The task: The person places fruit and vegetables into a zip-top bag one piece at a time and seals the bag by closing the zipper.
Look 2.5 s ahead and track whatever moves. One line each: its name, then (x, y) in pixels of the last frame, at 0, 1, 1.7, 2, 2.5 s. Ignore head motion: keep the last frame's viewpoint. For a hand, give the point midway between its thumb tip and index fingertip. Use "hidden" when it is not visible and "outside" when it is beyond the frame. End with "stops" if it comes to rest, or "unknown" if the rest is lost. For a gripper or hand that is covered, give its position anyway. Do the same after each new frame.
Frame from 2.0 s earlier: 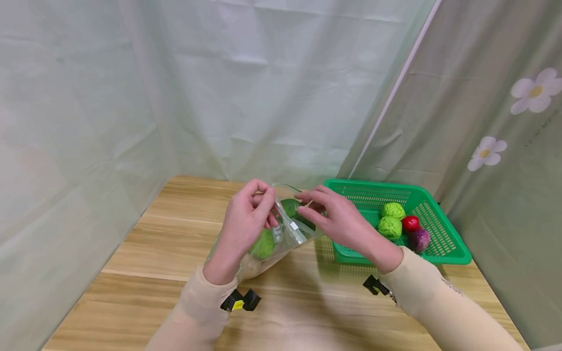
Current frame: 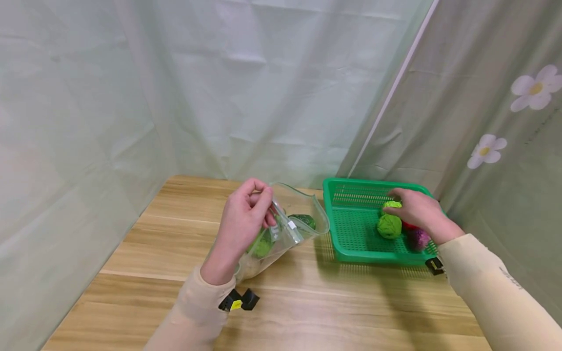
light green toy cabbage: (389, 226) (388, 225) (385, 230) (384, 230) (378, 214)
right hand: (377, 202) (378, 227) (375, 229) (375, 229) (368, 215)

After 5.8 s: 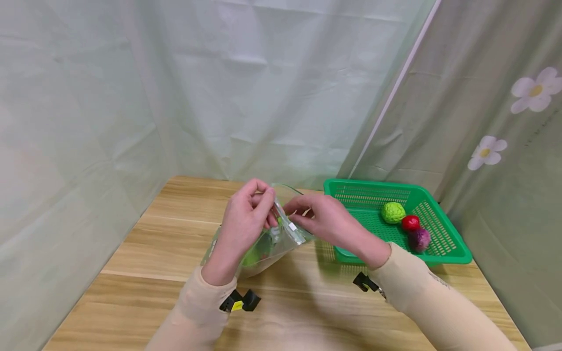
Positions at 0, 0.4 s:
right hand: (277, 217) (292, 211)

